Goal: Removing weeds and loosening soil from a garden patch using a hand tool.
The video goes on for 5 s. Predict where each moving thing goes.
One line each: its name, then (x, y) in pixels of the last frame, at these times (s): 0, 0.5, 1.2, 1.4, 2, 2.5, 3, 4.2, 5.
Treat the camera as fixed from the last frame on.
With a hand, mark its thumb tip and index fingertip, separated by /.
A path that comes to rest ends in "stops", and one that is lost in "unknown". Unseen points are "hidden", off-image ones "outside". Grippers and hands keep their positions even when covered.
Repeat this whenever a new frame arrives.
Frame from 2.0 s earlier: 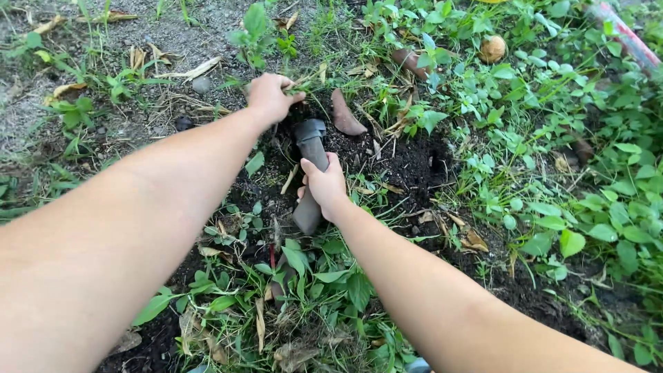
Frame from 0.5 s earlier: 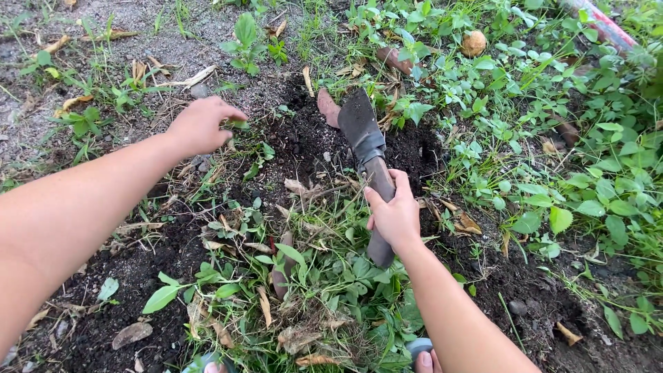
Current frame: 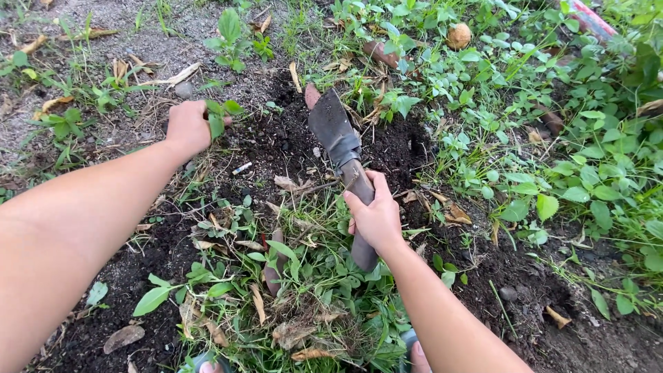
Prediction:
wooden-handled metal weeding blade: (350, 168) (348, 174) (249, 187) (255, 179) (285, 182) (298, 182) (304, 228) (261, 242) (266, 237)
bunch of broad-leaved weeds: (217, 117) (204, 102) (235, 106) (210, 74) (256, 99) (222, 93) (218, 191) (216, 150) (200, 177)
left hand: (229, 120)/(225, 116) (216, 114)/(207, 108) (232, 119)/(229, 115) (231, 92)/(229, 85) (265, 107)/(263, 97) (247, 120)/(250, 114) (202, 188)/(229, 179) (218, 147)/(224, 137) (191, 177)/(212, 161)
right hand: (345, 194)/(359, 174) (343, 198)/(352, 184) (243, 204)/(253, 199) (248, 201)/(261, 196) (275, 195)/(284, 193) (289, 197)/(298, 190) (307, 239)/(305, 236) (260, 256)/(262, 252) (281, 243)/(280, 244)

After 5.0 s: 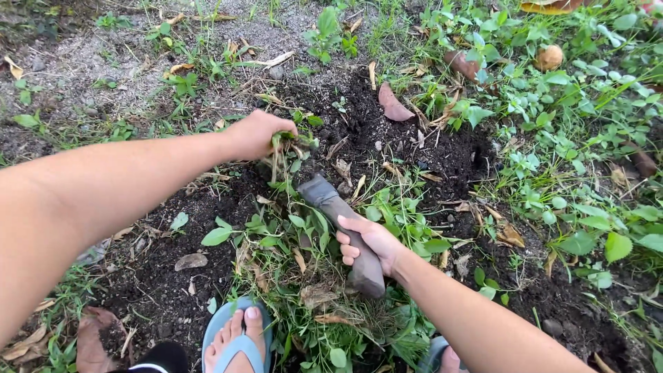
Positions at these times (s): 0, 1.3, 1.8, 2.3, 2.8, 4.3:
wooden-handled metal weeding blade: (329, 207) (314, 218) (355, 193) (364, 191) (367, 192) (350, 181)
bunch of broad-leaved weeds: (282, 148) (281, 123) (287, 146) (302, 219) (313, 206) hidden
left hand: (276, 145)/(296, 136) (285, 120)/(286, 120) (282, 183)/(289, 144) (311, 213)/(348, 182) (294, 131)/(288, 111) (297, 125)/(297, 117)
right hand: (341, 215)/(339, 218) (314, 240)/(319, 220) (350, 217)/(359, 199) (357, 216)/(364, 198) (362, 213)/(371, 196) (350, 207)/(355, 188)

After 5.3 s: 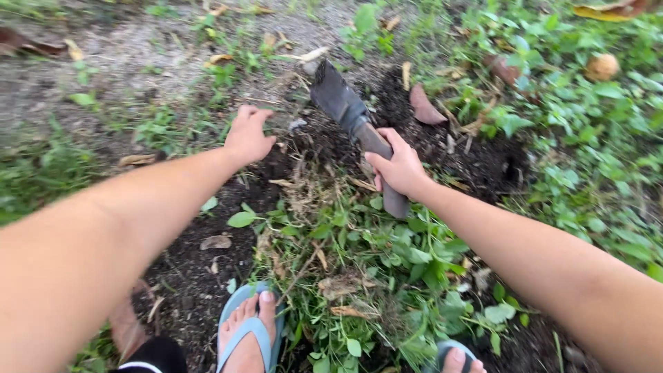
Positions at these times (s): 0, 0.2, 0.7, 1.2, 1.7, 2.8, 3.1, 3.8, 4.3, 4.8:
wooden-handled metal weeding blade: (363, 132) (345, 133) (355, 131) (347, 131) (315, 175) (313, 178) (307, 190) (272, 178) (264, 187) (261, 209)
small grass tuft with soil: hidden hidden hidden hidden (190, 129) (190, 129) (190, 129) (221, 104) (195, 116) (143, 159)
left hand: (277, 143)/(275, 118) (273, 159)/(271, 130) (301, 144)/(307, 143) (302, 194)/(322, 171) (257, 167)/(261, 161) (240, 102)/(243, 103) (253, 148)/(254, 131) (247, 121)/(246, 113) (247, 108)/(250, 107) (209, 176)/(212, 159)
right hand: (367, 157)/(368, 137) (349, 156)/(351, 137) (357, 154)/(362, 135) (353, 153)/(354, 136) (320, 192)/(321, 178) (313, 196)/(317, 184) (315, 200)/(317, 202) (267, 189)/(276, 185) (260, 186)/(265, 189) (272, 215)/(277, 223)

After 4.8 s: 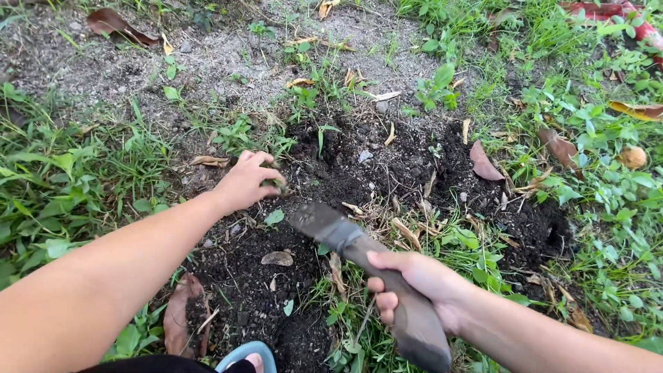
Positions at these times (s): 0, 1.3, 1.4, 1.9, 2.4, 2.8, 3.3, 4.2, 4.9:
wooden-handled metal weeding blade: (357, 247) (275, 232) (278, 230) (332, 234) (297, 184) (298, 211) (269, 185) (288, 187) (287, 215)
small weed clump with roots: (234, 135) (253, 160) (247, 145) (267, 178) hidden hidden hidden hidden hidden
large clump of grassy weeds with roots: hidden hidden hidden hidden (262, 137) (244, 143) (254, 140) (250, 138) (236, 153)
left hand: (276, 196)/(283, 179) (261, 155)/(263, 154) (249, 137)/(253, 136) (268, 172)/(273, 142) (258, 139)/(256, 130) (246, 133)/(247, 129) (255, 142)/(254, 128) (254, 136)/(245, 123) (252, 155)/(252, 131)
right hand: (371, 256)/(371, 264) (290, 226)/(277, 236) (283, 230)/(280, 241) (332, 248)/(336, 250) (295, 199)/(306, 181) (298, 219)/(301, 218) (275, 189)/(273, 200) (281, 194)/(289, 190) (286, 220)/(288, 223)

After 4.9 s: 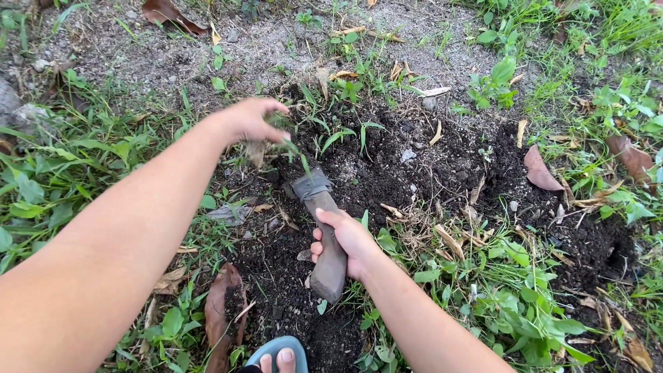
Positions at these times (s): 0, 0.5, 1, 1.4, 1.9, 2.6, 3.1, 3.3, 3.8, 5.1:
wooden-handled metal weeding blade: (320, 205) (363, 226) (316, 217) (393, 222) (380, 206) (388, 206) (372, 173) (380, 177) (363, 154) (377, 140)
large clump of grassy weeds with roots: (275, 140) (269, 149) (280, 114) (310, 123) (340, 100) (335, 85) (357, 93) (340, 85) (338, 78) (330, 80)
left hand: (290, 143)/(291, 118) (270, 166)/(269, 155) (294, 100)/(292, 94) (316, 140)/(330, 116) (335, 110)/(334, 101) (335, 97)/(332, 90) (343, 109)/(350, 96) (334, 99)/(333, 84) (338, 90)/(321, 69) (337, 89)/(320, 87)
right hand: (319, 211)/(321, 213) (369, 233)/(367, 236) (319, 210)/(316, 221) (395, 235)/(396, 232) (385, 203)/(382, 212) (391, 211)/(386, 220) (368, 182)/(373, 180) (376, 184)/(379, 184) (361, 154)/(374, 154) (369, 153)/(385, 143)

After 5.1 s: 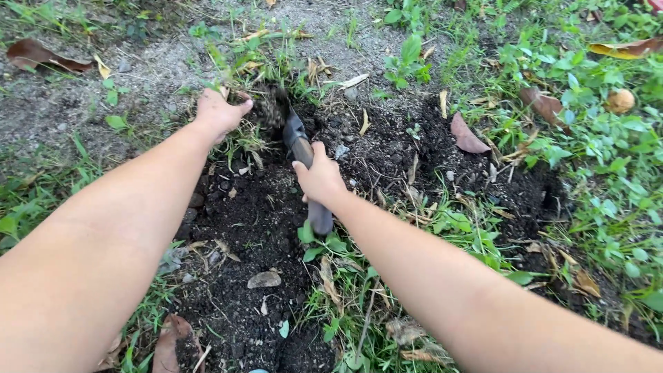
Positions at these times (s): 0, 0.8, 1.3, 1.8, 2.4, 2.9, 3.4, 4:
wooden-handled metal weeding blade: (300, 150) (321, 189) (324, 190) (326, 189) (322, 191) (350, 184) (395, 180) (388, 180)
large clump of grassy weeds with roots: (240, 98) (212, 78) (278, 107) (248, 75) (258, 100) (304, 117) (366, 237) (401, 255)
left hand: (250, 106)/(232, 108) (216, 64)/(207, 56) (265, 132)/(259, 106) (235, 56)/(227, 52) (260, 85)/(251, 85) (281, 161)/(286, 132) (359, 277)/(361, 231) (269, 135)/(279, 136)
right hand: (295, 166)/(310, 151) (318, 203)/(326, 195) (321, 202)/(328, 196) (321, 203)/(329, 196) (319, 204)/(327, 197) (338, 201)/(345, 196) (391, 194)/(399, 191) (389, 197)/(395, 189)

